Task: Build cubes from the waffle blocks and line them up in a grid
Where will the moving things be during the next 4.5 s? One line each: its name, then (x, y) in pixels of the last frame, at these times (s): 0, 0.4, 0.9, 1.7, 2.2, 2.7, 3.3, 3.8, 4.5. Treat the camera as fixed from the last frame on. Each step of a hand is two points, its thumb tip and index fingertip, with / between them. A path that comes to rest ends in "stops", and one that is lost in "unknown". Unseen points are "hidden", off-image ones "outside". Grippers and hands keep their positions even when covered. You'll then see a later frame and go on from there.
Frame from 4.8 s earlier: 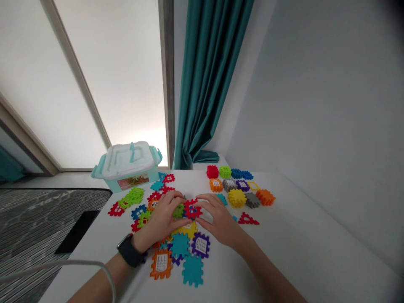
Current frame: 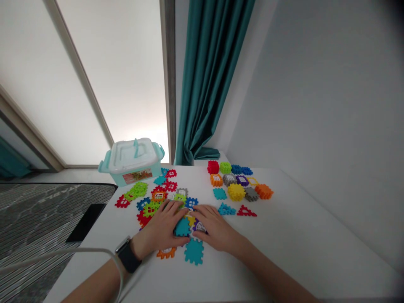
purple waffle block with white window: (201, 226) (200, 211) (199, 204) (194, 203) (189, 202) (189, 201) (190, 204) stops
solid teal square waffle block: (182, 227) (181, 215) (179, 205) stops
left hand: (187, 241)/(190, 213) (187, 225)/(190, 204) (183, 213)/(186, 199) (184, 214)/(187, 196) (186, 211)/(185, 197) (185, 212)/(184, 196) (185, 214)/(184, 199) (182, 210)/(183, 198) (179, 203)/(180, 203)
right hand: (194, 234)/(189, 216) (192, 216)/(188, 203) (195, 206)/(191, 196) (198, 210)/(192, 201) (193, 211)/(188, 193) (193, 210)/(192, 193) (193, 214)/(192, 197) (194, 213)/(193, 199) (193, 213)/(191, 196)

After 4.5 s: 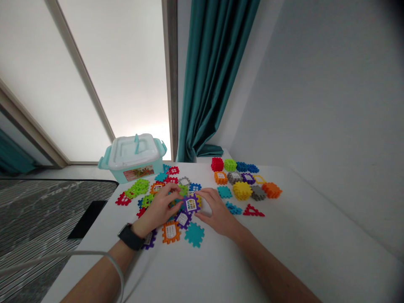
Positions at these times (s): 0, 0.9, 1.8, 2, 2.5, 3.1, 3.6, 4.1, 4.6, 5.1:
purple waffle block with white window: (191, 204) (192, 204) (197, 205) (196, 205) (195, 203) (197, 202) (193, 202) (193, 203) (195, 201) (206, 194)
left hand: (181, 202)/(183, 202) (185, 213)/(188, 198) (191, 219)/(193, 197) (190, 215)/(193, 197) (190, 213)/(192, 196) (188, 207)/(190, 196) (189, 211)/(188, 199) (189, 212)/(187, 197) (192, 209)/(188, 195) (202, 201)/(198, 189)
right hand: (197, 213)/(194, 195) (196, 214)/(194, 198) (200, 198)/(204, 204) (201, 197)/(203, 204) (202, 197)/(200, 198) (202, 200)/(199, 201) (203, 207)/(195, 205) (197, 212)/(196, 194) (197, 210)/(196, 195) (208, 202)/(207, 190)

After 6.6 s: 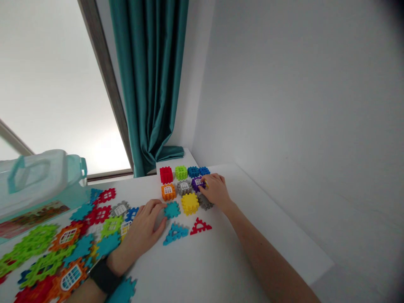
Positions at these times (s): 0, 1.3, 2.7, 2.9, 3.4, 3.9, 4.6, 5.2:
purple waffle block with white window: (199, 182) (198, 184) (188, 190) stops
left hand: (165, 218)/(168, 209) (165, 220)/(169, 212) (103, 263)/(105, 246) (103, 261)/(105, 244) (99, 263)/(94, 253) (99, 265)/(96, 244) (100, 263)/(97, 241) (98, 268)/(105, 243)
right hand: (200, 186)/(201, 184) (198, 187)/(196, 186) (121, 255)/(110, 250) (122, 258)/(110, 249) (118, 259)/(114, 229) (117, 260)/(111, 234) (115, 260)/(111, 233) (121, 265)/(111, 242)

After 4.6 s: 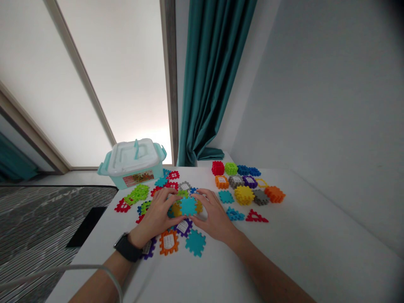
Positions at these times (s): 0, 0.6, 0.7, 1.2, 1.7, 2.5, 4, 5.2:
left hand: (183, 215)/(182, 199) (180, 218)/(185, 203) (180, 217)/(185, 201) (180, 207)/(182, 202) (178, 210)/(183, 205) (183, 217)/(185, 201) (179, 210)/(183, 209) (184, 209)/(187, 206)
right hand: (192, 217)/(191, 197) (195, 222)/(190, 203) (195, 220)/(190, 203) (194, 214)/(195, 201) (194, 220)/(189, 202) (194, 218)/(191, 199) (192, 215)/(190, 208) (198, 209)/(194, 209)

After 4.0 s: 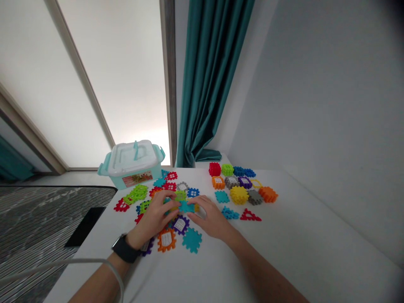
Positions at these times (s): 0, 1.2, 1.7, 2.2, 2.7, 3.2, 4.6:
solid teal square waffle block: (186, 207) (186, 206) (185, 204) (193, 202) (219, 193) (223, 194) (222, 196)
left hand: (177, 209)/(180, 207) (181, 208)/(184, 205) (181, 214)/(180, 200) (189, 212)/(187, 197) (217, 200)/(214, 189) (221, 200)/(218, 191) (214, 201)/(212, 196)
right hand: (188, 214)/(187, 207) (195, 208)/(190, 208) (199, 207)/(190, 205) (218, 196)/(210, 193) (246, 190)/(239, 187) (251, 193)/(244, 188) (241, 198)/(234, 194)

